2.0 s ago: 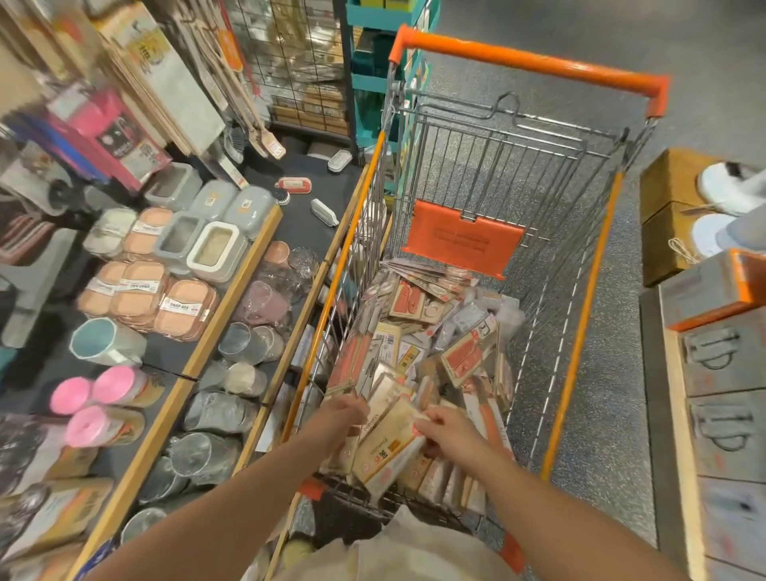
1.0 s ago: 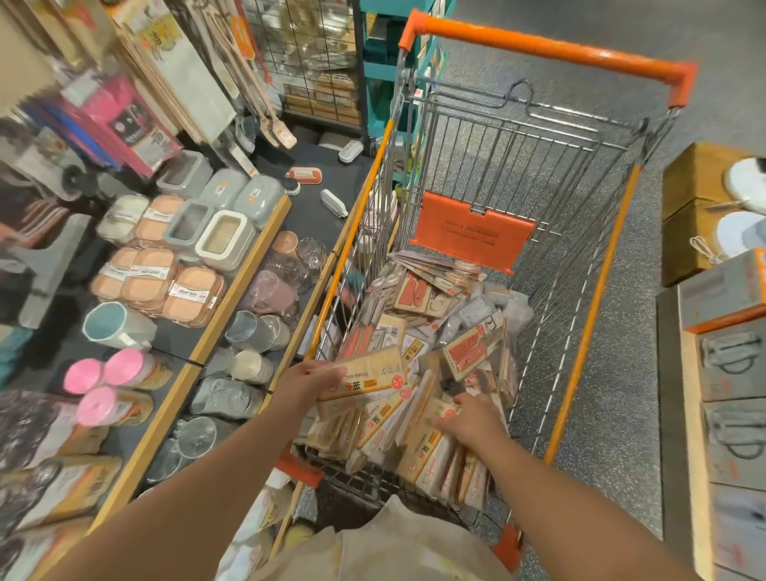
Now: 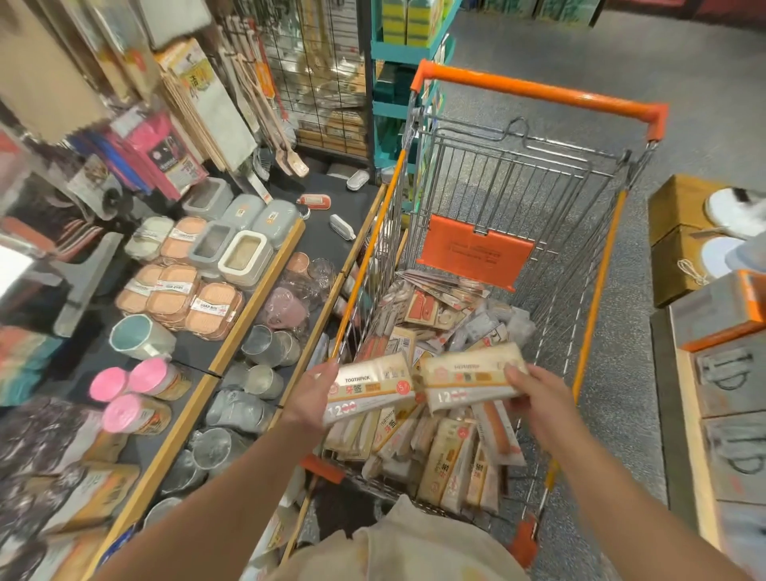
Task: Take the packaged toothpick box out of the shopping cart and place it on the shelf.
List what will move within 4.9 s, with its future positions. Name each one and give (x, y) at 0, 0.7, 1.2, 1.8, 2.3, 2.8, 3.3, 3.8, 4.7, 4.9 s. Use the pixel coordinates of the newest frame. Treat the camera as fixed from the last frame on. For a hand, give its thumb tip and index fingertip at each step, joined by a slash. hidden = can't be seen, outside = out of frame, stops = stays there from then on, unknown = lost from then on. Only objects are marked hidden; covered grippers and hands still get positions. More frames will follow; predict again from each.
toothpick box: (369, 387) (358, 402) hidden hidden hidden hidden hidden hidden hidden hidden
toothpick box: (473, 376) (355, 380) (329, 402) (279, 422) outside hidden hidden hidden hidden hidden
toothpick box: (393, 426) (393, 426) (390, 432) (395, 410) outside hidden hidden hidden hidden hidden
left hand: (339, 363)/(348, 374) (335, 377)/(319, 364) (314, 389)/(284, 374) (250, 410)/(211, 377) outside unknown
right hand: (502, 373)/(498, 372) (453, 366)/(435, 374) (388, 410)/(406, 408) (443, 385)/(440, 385) outside unknown

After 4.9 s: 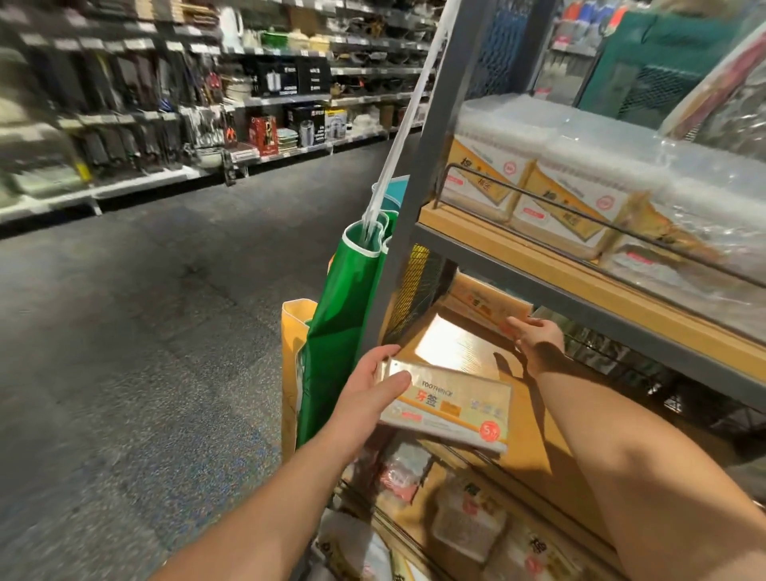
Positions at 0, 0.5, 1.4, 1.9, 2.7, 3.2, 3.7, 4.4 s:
toothpick box: hidden hidden (396, 407) (407, 398) (467, 389) (464, 340) (467, 325) (571, 418)
toothpick box: (445, 405) (444, 405) (484, 341) (481, 313) (480, 310) (480, 310) (480, 310) hidden
left hand: (406, 380)/(401, 351) (410, 383)/(404, 359) (374, 363)/(373, 357) (375, 366)/(374, 358) (423, 351)/(427, 341) (392, 362)/(389, 344) (396, 370)/(395, 352) outside
right hand: (505, 319)/(515, 325) (476, 416)/(487, 392) (498, 356)/(511, 357) (491, 322)/(517, 318) (508, 384)/(501, 373) (478, 346)/(488, 354) (488, 334)/(502, 341) outside

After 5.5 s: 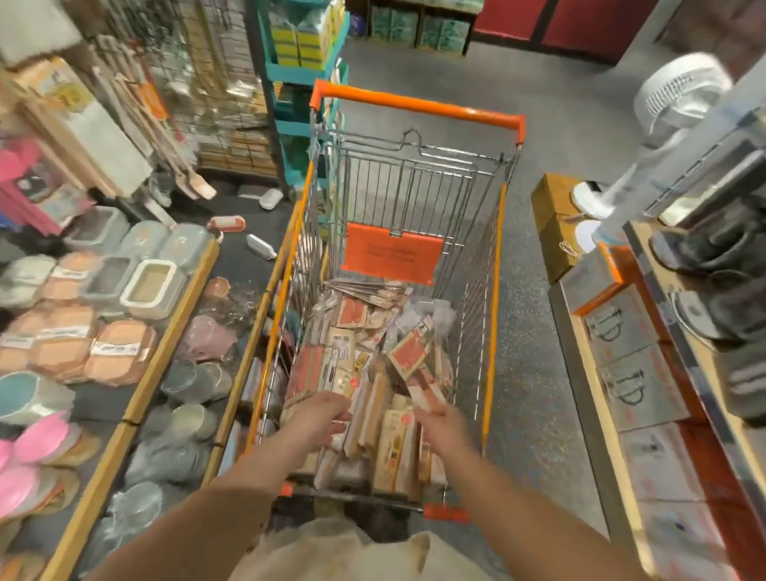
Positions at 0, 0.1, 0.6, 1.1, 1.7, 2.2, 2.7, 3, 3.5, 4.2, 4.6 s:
packaged orange-handled knife: (425, 389) (429, 395) (424, 397) (413, 392) (351, 352) (337, 374) (338, 362) (330, 347) hidden hidden hidden
packaged pink knife: hidden hidden hidden hidden (435, 347) (430, 353) (418, 340) (351, 355) (330, 360) (334, 345) (351, 305)
packaged red knife: (410, 349) (410, 349) (410, 349) (410, 349) (410, 349) (410, 349) (410, 349) (410, 349) (405, 335) (388, 335) (347, 353)
left hand: (349, 407)/(337, 415) (353, 403)/(341, 412) (373, 402)/(372, 403) (410, 373)/(410, 387) (361, 359)/(364, 354) (350, 373)/(341, 367) (348, 361)/(345, 352) (340, 335)/(359, 349) (338, 355)/(326, 354) (345, 339)/(331, 338) (357, 353)/(351, 337)
right hand: (410, 412)/(422, 414) (420, 411)/(435, 424) (433, 409)/(430, 429) (413, 418)/(419, 426) (442, 341)/(432, 358) (420, 372)/(438, 381) (415, 370)/(413, 364) (366, 380)/(368, 365) (403, 330)/(398, 353) (392, 340)/(396, 350) (384, 353)/(370, 363)

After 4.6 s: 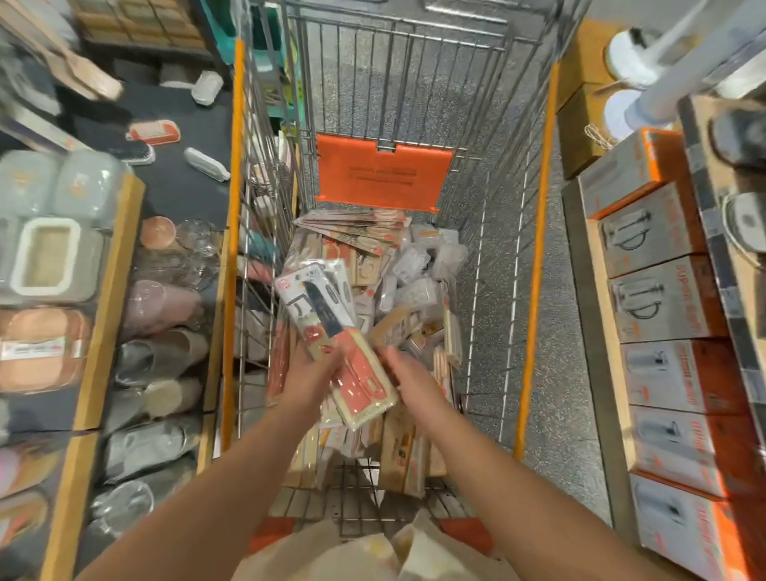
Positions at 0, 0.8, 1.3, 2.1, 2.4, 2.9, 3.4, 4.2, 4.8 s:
packaged pink knife: (334, 281) (334, 300) (333, 303) (146, 448) hidden hidden hidden hidden hidden
packaged red knife: (336, 345) (338, 341) (333, 353) outside hidden hidden hidden hidden hidden
packaged white knife: (452, 335) (438, 314) (422, 313) (339, 412) outside hidden hidden hidden hidden
left hand: (350, 348)/(339, 328) (349, 352)/(334, 339) (346, 355)/(333, 346) (252, 519)/(221, 512) outside unknown
right hand: (386, 343)/(368, 353) (434, 329)/(448, 336) (408, 342)/(438, 331) (362, 416)/(340, 395) outside unknown

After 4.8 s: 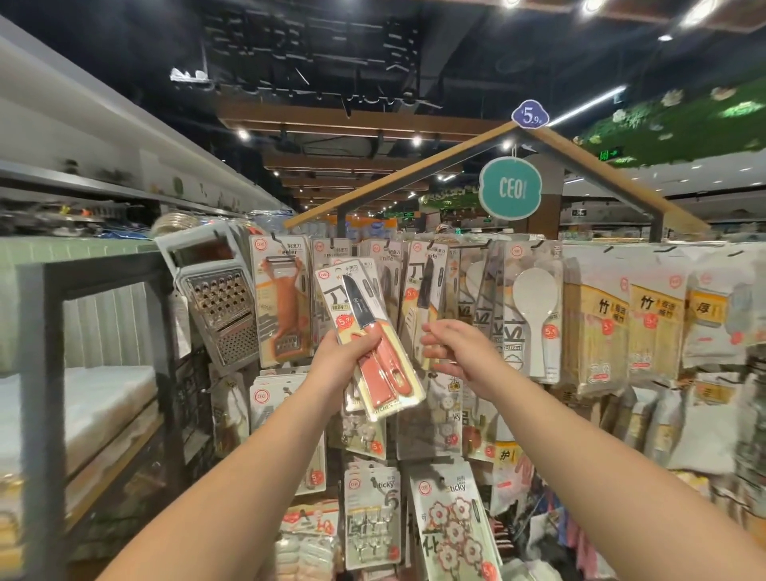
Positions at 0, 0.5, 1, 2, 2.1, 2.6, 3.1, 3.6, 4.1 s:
packaged orange-handled knife: hidden hidden hidden hidden hidden hidden (354, 316) (363, 336) (365, 335)
packaged pink knife: hidden hidden (385, 336) (374, 334) (373, 334) (374, 337) (395, 323) (449, 304) (438, 304)
packaged red knife: (370, 339) (397, 351) (444, 334) (447, 304) (447, 303) (437, 310) stops
left hand: (380, 336)/(369, 330) (398, 339)/(387, 334) (398, 337)/(392, 330) (372, 336)/(367, 325) (371, 337)/(365, 325) (371, 339)/(363, 331) (390, 330)/(380, 319) (372, 334)/(365, 328) (370, 324)/(363, 323)
right hand: (428, 326)/(424, 328) (399, 367)/(407, 350) (441, 333)/(442, 341) (450, 310)/(458, 308) (449, 311)/(458, 312) (424, 342)/(422, 347) (416, 343)/(416, 350) (469, 318)/(466, 321) (451, 313)/(453, 329)

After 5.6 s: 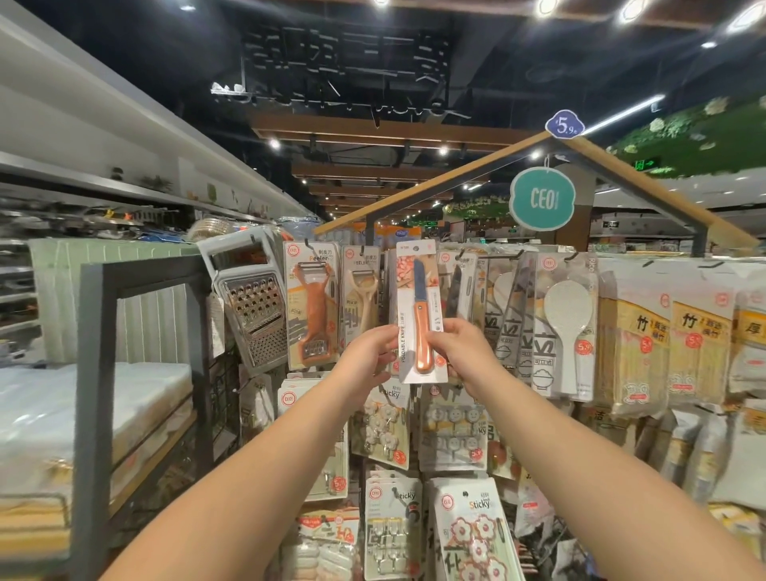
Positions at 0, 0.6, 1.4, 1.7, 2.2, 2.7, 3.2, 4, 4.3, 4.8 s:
left hand: (403, 330)/(407, 332) (400, 343)/(403, 342) outside unknown
right hand: (424, 336)/(424, 329) (421, 347)/(427, 351) outside unknown

